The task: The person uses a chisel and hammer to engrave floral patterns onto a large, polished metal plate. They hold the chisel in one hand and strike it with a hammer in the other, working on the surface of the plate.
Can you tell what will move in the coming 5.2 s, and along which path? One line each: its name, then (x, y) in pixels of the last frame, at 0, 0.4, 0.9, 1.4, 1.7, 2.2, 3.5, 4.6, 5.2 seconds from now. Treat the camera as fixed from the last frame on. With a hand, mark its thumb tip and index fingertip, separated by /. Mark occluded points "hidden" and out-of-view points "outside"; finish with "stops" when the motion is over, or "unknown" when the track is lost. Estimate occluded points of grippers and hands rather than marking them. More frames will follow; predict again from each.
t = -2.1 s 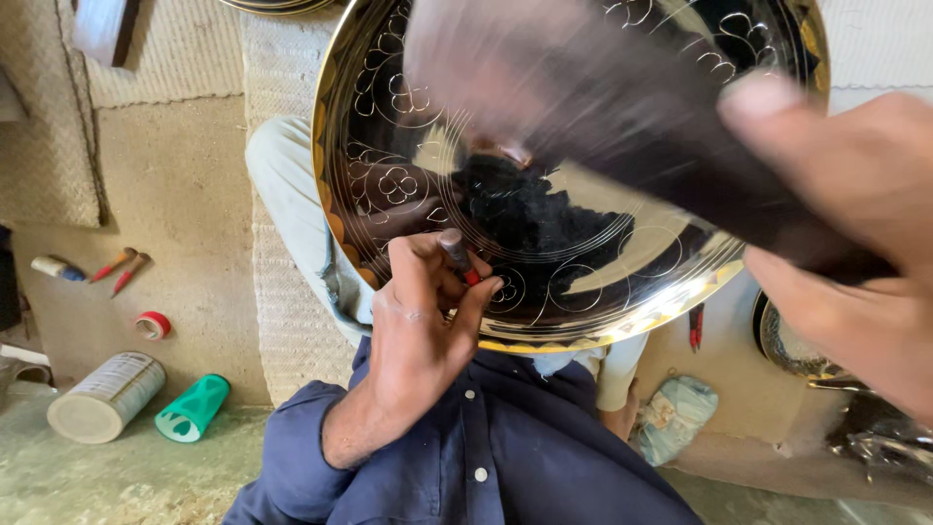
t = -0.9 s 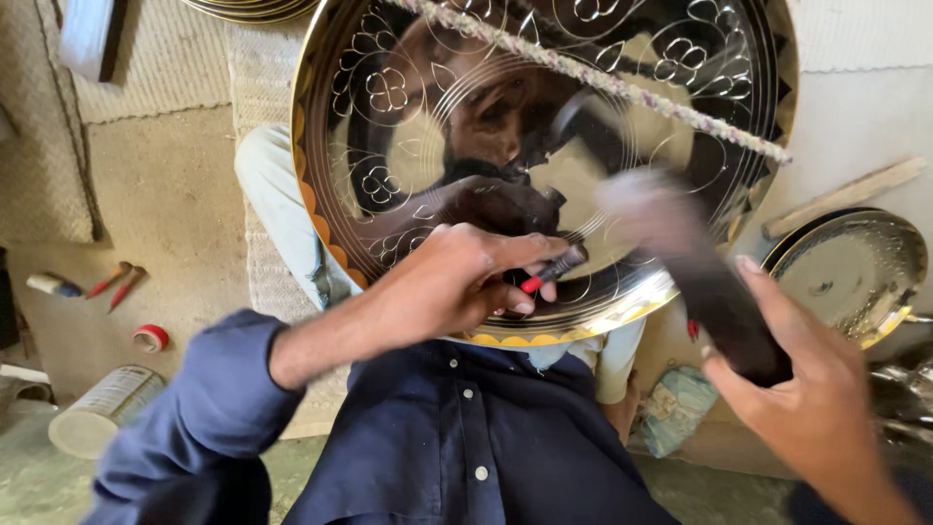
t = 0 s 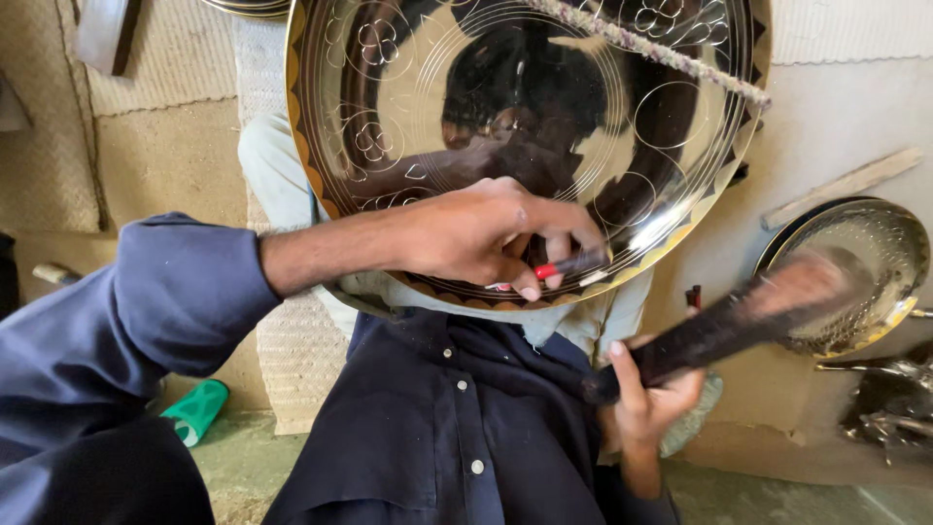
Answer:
small chisel with red band: (561, 267) (560, 285) (556, 304) (546, 316) (556, 307) (560, 305) (486, 227) (537, 248) (543, 246)
dark wooden mallet stick: (725, 324) (791, 452) (704, 374) (639, 356) (657, 344) (669, 378) (693, 245) (792, 211) (683, 298)
left hand: (537, 293)/(606, 252) (529, 300)/(609, 273) (527, 320)/(607, 305) (515, 318)/(594, 329) (524, 322)/(605, 332) (532, 312)/(605, 311) (497, 258)/(483, 190) (516, 278)/(554, 207) (536, 271)/(584, 215)
right hand: (618, 347)/(692, 313) (711, 411)/(834, 437) (658, 372)/(690, 365) (627, 384)/(664, 383) (611, 380)/(685, 360) (641, 374)/(679, 375) (707, 306)/(758, 264) (744, 324)/(781, 243) (672, 355)/(731, 297)

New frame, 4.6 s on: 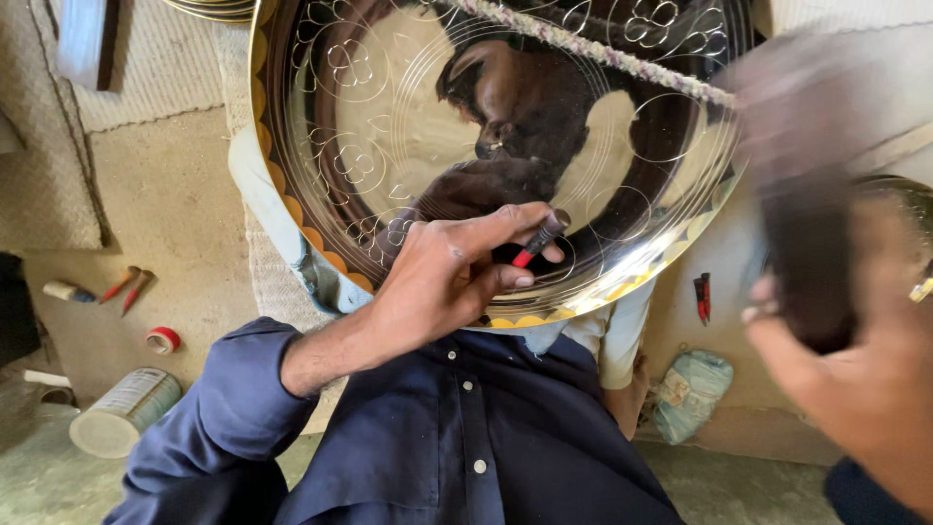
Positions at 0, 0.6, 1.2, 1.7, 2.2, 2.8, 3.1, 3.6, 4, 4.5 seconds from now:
small chisel with red band: (535, 245) (541, 244) (494, 231) (562, 257) (575, 306) (580, 300) (578, 293) (573, 270) (492, 217) (493, 221)
dark wooden mallet stick: (805, 197) (690, 287) (635, 186) (690, 262) (753, 356) (811, 413) (772, 362) (775, 293) (697, 230) (651, 142)
left hand: (515, 276)/(551, 203) (535, 268)/(582, 212) (513, 259)/(490, 195) (540, 280)/(586, 229) (545, 311)/(622, 298) (546, 296)/(636, 296) (519, 283)/(628, 283) (542, 274)/(607, 242) (509, 247)/(486, 189) (508, 249)/(488, 191)
right hand: (753, 315)/(792, 232) (679, 345)/(740, 287) (730, 290)/(708, 195) (713, 335)/(747, 246) (669, 355)/(741, 341) (697, 371)/(846, 392) (685, 358)/(760, 339) (685, 341)/(796, 292) (742, 286)/(772, 244) (740, 242)/(699, 122)

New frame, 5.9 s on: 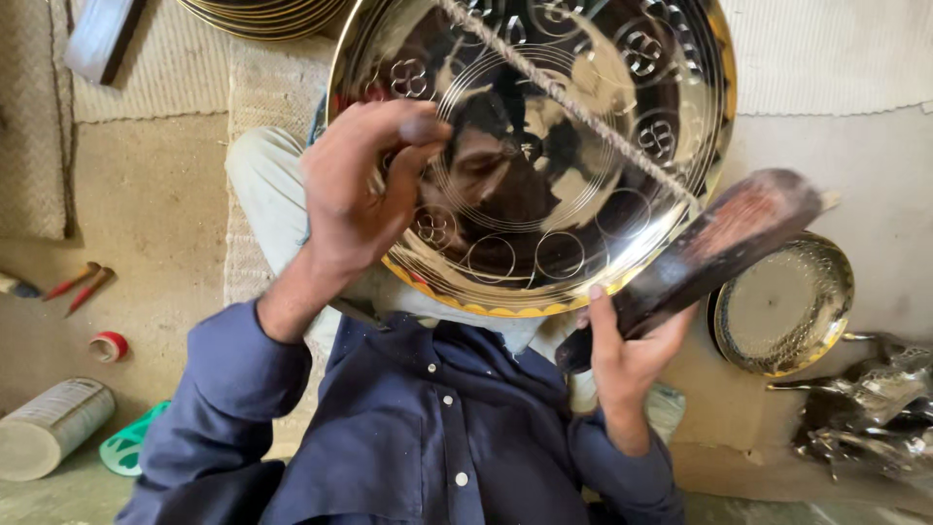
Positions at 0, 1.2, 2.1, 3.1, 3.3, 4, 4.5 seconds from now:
small chisel with red band: (418, 133) hidden (449, 243) (521, 214) (536, 238) (551, 259) (541, 252)
dark wooden mallet stick: (700, 262) (858, 104) (785, 244) (726, 270) (757, 283) (805, 341) (673, 262)
right hand: (600, 286)/(686, 249) (747, 136)/(839, 75) (655, 266)/(718, 244) (619, 311)/(671, 285) (644, 327)/(704, 296) (695, 346)/(787, 339) (669, 333)/(703, 263)

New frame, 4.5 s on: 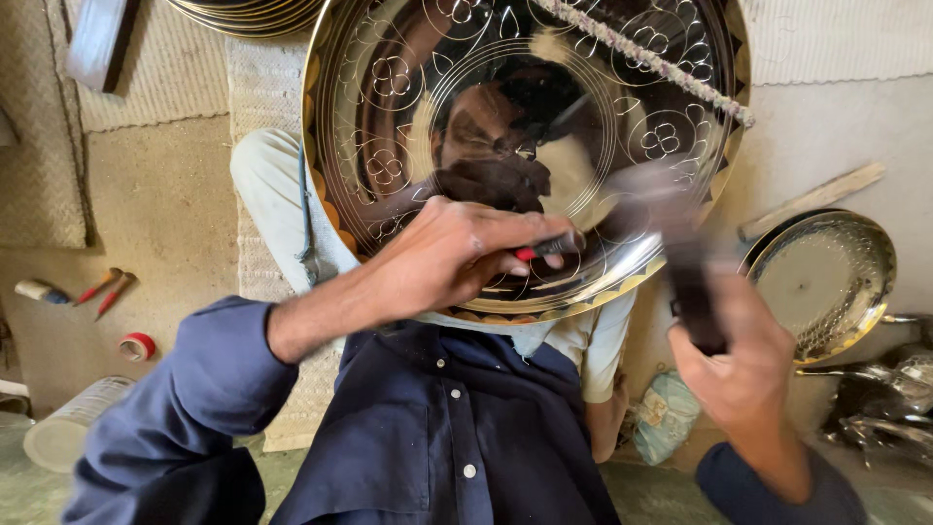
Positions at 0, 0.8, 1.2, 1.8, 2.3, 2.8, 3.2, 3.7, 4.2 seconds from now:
small chisel with red band: (541, 249) (463, 227) (467, 222) (497, 228) (562, 271) (561, 318) (579, 275) (571, 290) (560, 242)
dark wooden mallet stick: (679, 254) (591, 205) (809, 148) (608, 208) (716, 267) (635, 354) (681, 333) (650, 329) (758, 259)
left hand: (505, 253)/(561, 219) (479, 242)/(453, 198) (485, 240)/(458, 198) (498, 246)/(500, 190) (531, 275)/(597, 249) (526, 312)/(604, 331) (551, 274)/(630, 275) (538, 279)/(612, 296) (517, 244)/(585, 219)
right hand: (676, 327)/(711, 256) (708, 265)/(635, 168) (713, 245)/(720, 176) (687, 268)/(674, 163) (659, 335)/(712, 285) (624, 351)/(635, 351) (634, 335)/(730, 333) (659, 350)/(721, 349) (678, 311)/(727, 272)

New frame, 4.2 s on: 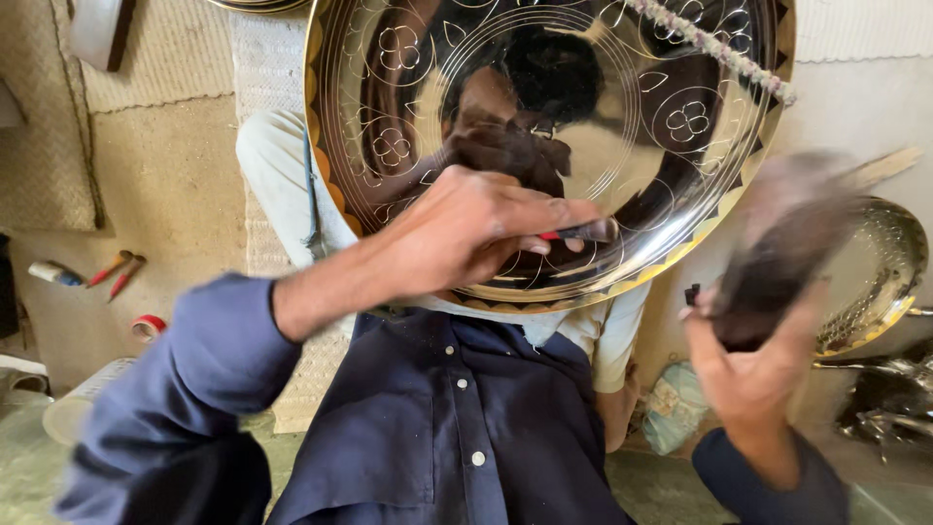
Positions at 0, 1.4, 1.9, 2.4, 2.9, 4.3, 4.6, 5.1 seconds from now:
small chisel with red band: (569, 232) (464, 210) (489, 208) (540, 225) (567, 253) (484, 200) (501, 202) (500, 206)
dark wooden mallet stick: (777, 251) (743, 108) (625, 164) (654, 222) (681, 266) (528, 495) (568, 459) (761, 283)
left hand: (524, 233)/(595, 207) (493, 223)/(457, 194) (503, 225)/(483, 176) (525, 237)/(563, 192) (520, 258)/(595, 229) (499, 227)/(499, 164) (513, 230)/(514, 166) (510, 228)/(498, 175)
right hand: (691, 304)/(744, 264) (780, 214)/(752, 150) (737, 260)/(674, 141) (713, 285)/(767, 214) (674, 321)/(729, 268) (611, 381)/(655, 363) (606, 373)/(652, 357) (625, 311)/(673, 290)

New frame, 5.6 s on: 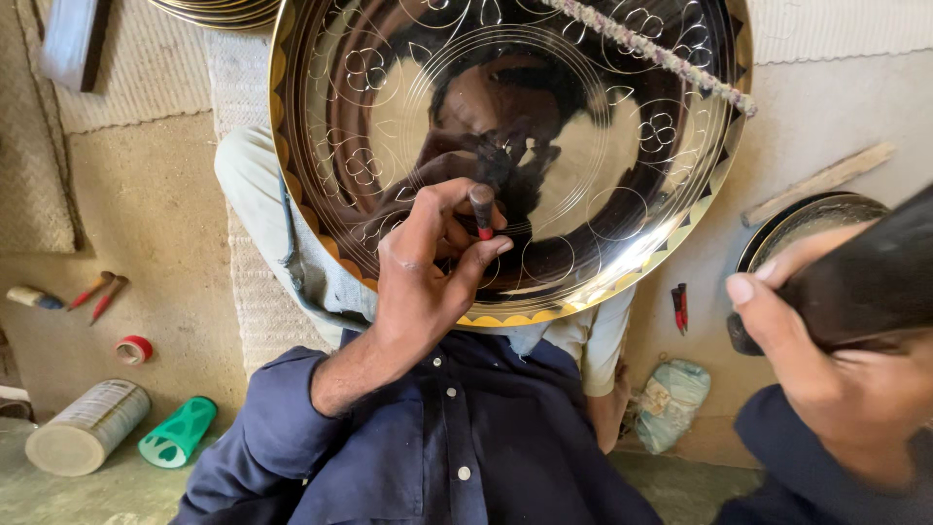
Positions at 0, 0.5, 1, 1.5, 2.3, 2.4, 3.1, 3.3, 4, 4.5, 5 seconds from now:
small chisel with red band: (484, 219) (529, 229) (562, 251) (572, 298) (572, 309) (575, 306) (556, 276) (550, 273) (474, 218) (444, 225) (427, 206)
dark wooden mallet stick: (853, 284) (689, 185) (752, 246) (669, 334) (684, 376) (679, 377) (772, 385) (711, 321) (694, 168) (582, 169) (596, 182)
left hand: (500, 239)/(479, 193) (510, 249)/(535, 193) (536, 266)/(591, 229) (525, 291)/(616, 294) (539, 312)/(610, 329) (539, 304)/(617, 316) (503, 264)/(596, 263) (503, 267)/(593, 258) (466, 235)/(481, 180) (461, 236)/(435, 201) (461, 222)/(423, 191)
right hand: (738, 286)/(769, 273) (722, 288)/(732, 182) (706, 325)/(753, 253) (644, 360)/(688, 338) (637, 355)/(710, 363) (635, 351)/(710, 354) (650, 356)/(758, 354) (641, 343)/(728, 315) (695, 263)/(731, 178) (684, 260)/(625, 149) (686, 278)/(652, 164)

